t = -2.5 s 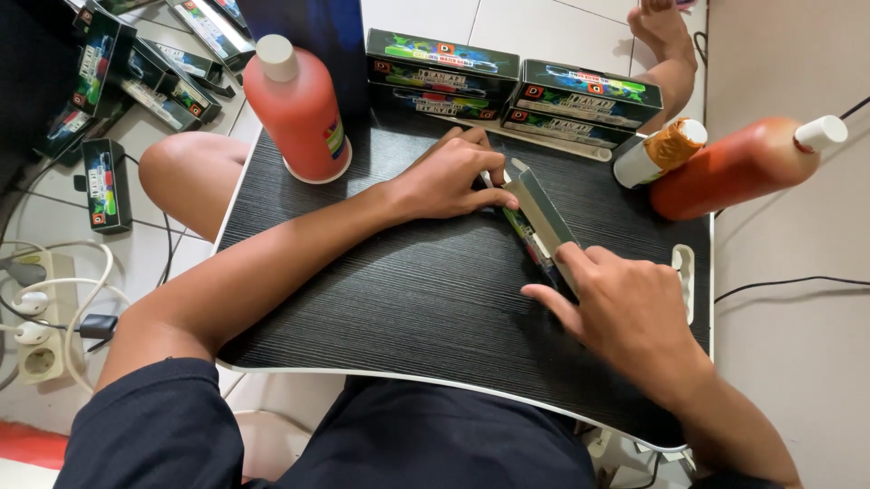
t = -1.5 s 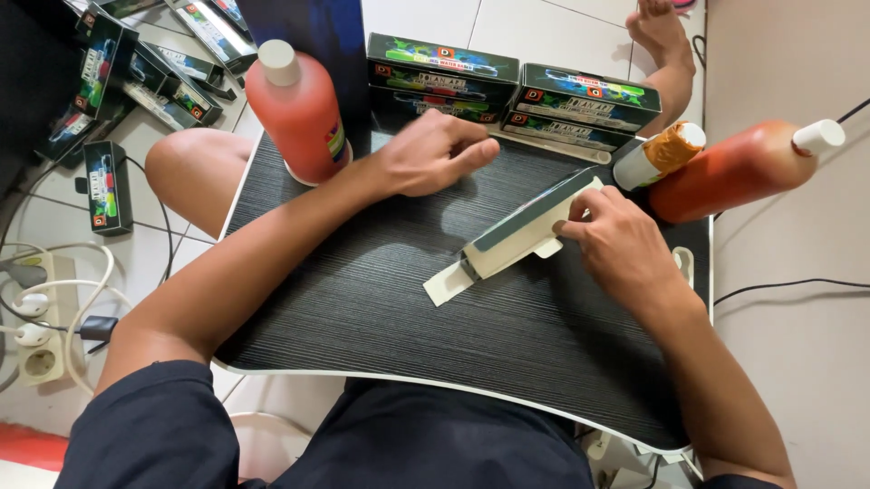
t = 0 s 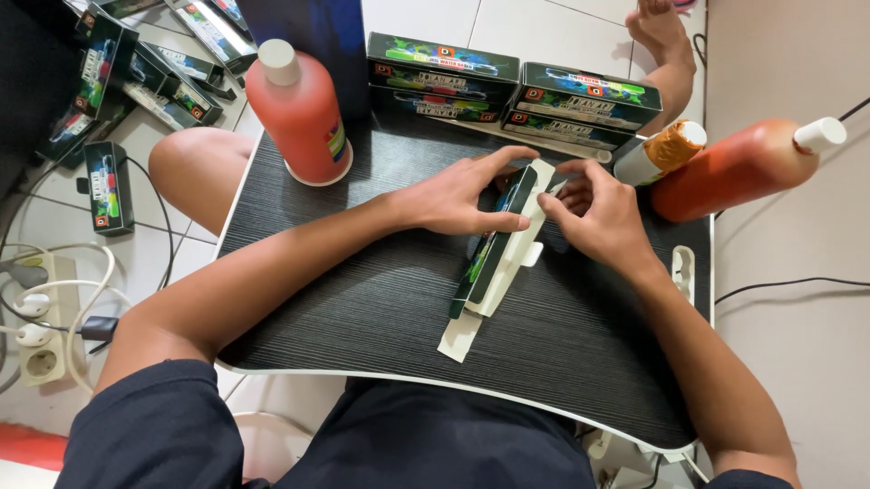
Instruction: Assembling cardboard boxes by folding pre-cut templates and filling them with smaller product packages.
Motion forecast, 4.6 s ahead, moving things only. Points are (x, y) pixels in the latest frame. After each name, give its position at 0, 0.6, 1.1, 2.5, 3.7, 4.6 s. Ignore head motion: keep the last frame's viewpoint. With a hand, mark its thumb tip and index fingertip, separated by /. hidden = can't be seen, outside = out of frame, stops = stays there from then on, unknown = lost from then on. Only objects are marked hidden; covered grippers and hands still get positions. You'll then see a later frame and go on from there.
left hand: (521, 228)/(529, 155) (513, 233)/(537, 158) (528, 239)/(538, 164) (521, 196)/(526, 182) (523, 199)/(528, 184) (525, 205)/(536, 163)
right hand: (538, 200)/(563, 172) (551, 198)/(555, 178) (549, 197)/(554, 185) (559, 183)/(554, 183) (556, 180)/(549, 186) (546, 186)/(544, 176)

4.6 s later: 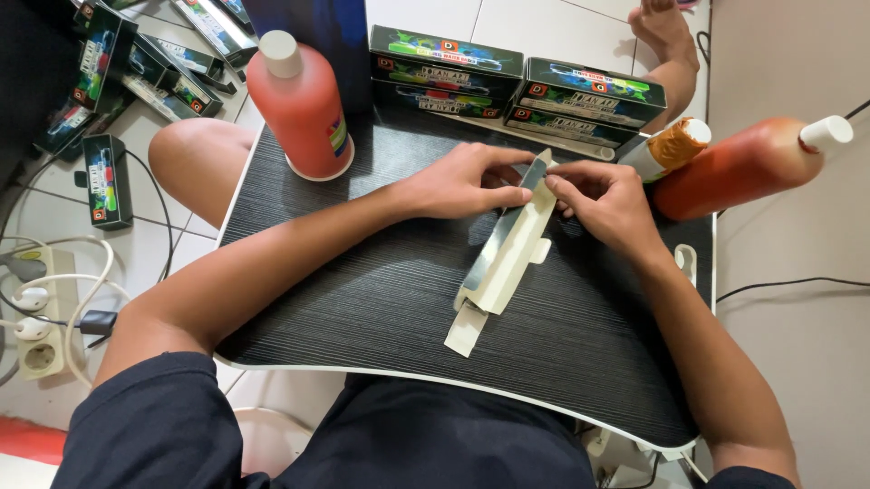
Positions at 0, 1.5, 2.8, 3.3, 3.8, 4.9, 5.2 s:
black printed cardboard box: (508, 238) (529, 189) (526, 196) stops
left hand: (528, 203)/(540, 161) (460, 200)/(457, 175) (447, 192)/(444, 158) (443, 190)/(460, 143) (466, 189)/(467, 138) (459, 194)/(462, 162) (458, 194)/(461, 166)
right hand: (550, 184)/(547, 174) (607, 207)/(599, 208) (595, 213)/(601, 208) (592, 217)/(606, 202) (598, 221)/(596, 194) (593, 232)/(592, 219) (586, 231)/(590, 218)

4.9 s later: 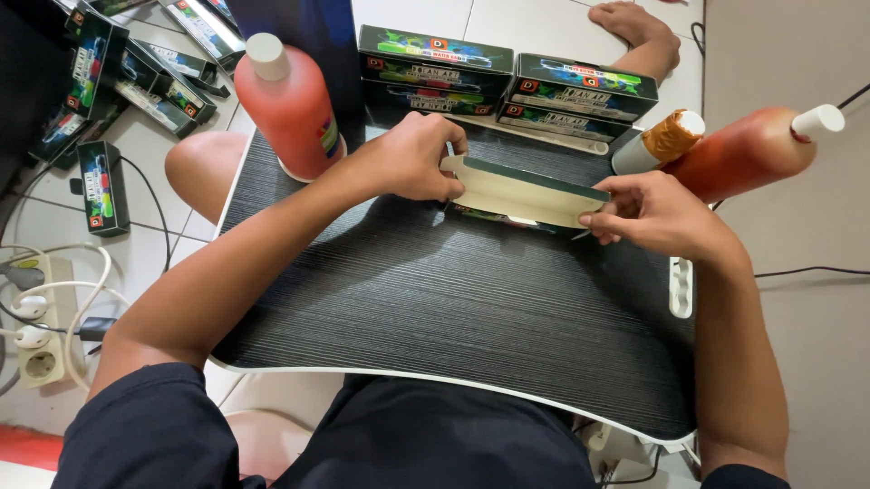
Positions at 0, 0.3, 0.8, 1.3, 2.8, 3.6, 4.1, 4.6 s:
left hand: (453, 189)/(456, 158) (452, 190)/(455, 161) (453, 191)/(454, 170) (455, 197)/(452, 171) (457, 198)/(455, 173) (462, 200)/(459, 170) (460, 200)/(463, 170) (464, 184)/(467, 179)

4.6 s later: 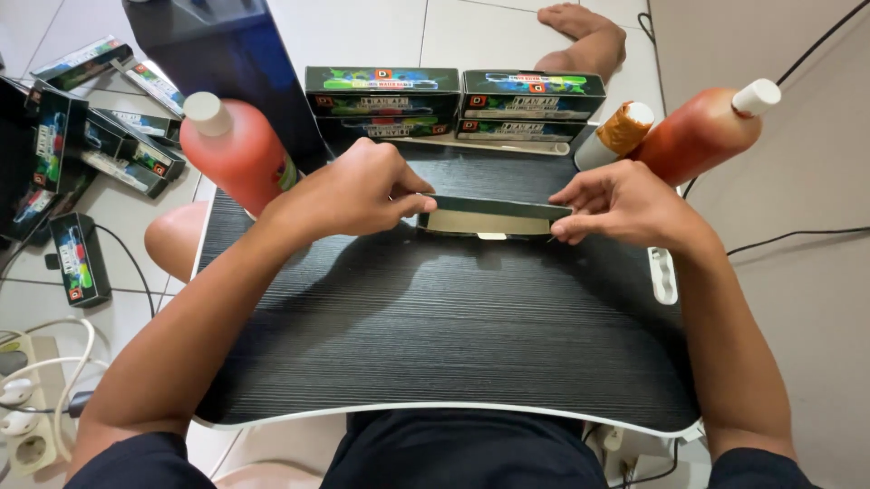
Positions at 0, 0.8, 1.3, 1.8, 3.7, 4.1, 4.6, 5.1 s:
black printed cardboard box: (493, 217) (489, 220) (490, 229) (487, 222) (32, 235) (20, 240) stops
left hand: (423, 204)/(427, 198) (421, 233)/(424, 213) (421, 246)/(430, 236) (440, 239)/(436, 232) (24, 211)/(38, 212) (493, 252)/(482, 241) (498, 225)/(493, 220) (498, 225)/(492, 220)
right hand: (561, 236)/(554, 209) (554, 235)/(556, 218) (554, 256)/(564, 242) (529, 249)/(561, 239) (493, 202)/(525, 210) (498, 203)/(525, 207) (567, 241)/(563, 228) (706, 278)/(702, 274)

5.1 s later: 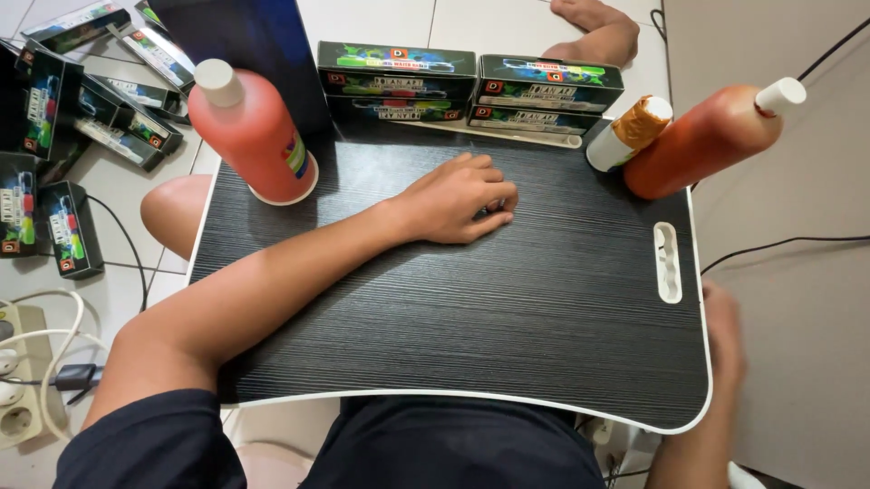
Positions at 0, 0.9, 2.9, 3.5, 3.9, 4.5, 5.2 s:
left hand: (507, 217)/(501, 211) (507, 215)/(497, 210) (511, 217)/(501, 212) (497, 163)/(499, 193) (498, 215)/(497, 196) (494, 206)/(489, 203) (494, 212)/(501, 196)
right hand: (704, 281)/(699, 277) (648, 315)/(651, 314) unknown

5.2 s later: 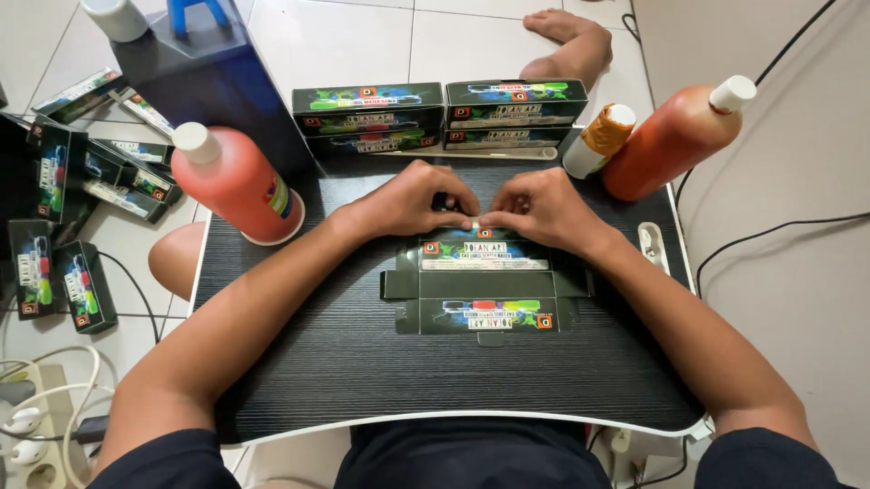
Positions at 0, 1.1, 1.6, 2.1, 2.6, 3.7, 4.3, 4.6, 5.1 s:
left hand: (470, 231)/(475, 215) (435, 229)/(476, 220) (429, 229)/(449, 211) (425, 229)/(450, 204) (443, 238)/(454, 213) (462, 241)/(454, 236) (465, 238)/(463, 231) stops
right hand: (486, 223)/(497, 216) (524, 227)/(525, 212) (528, 230)/(530, 214) (528, 231)/(525, 213) (523, 230)/(520, 209) (509, 248)/(516, 243) (508, 246)/(516, 235) (496, 236)/(514, 233) (478, 238)/(516, 232)

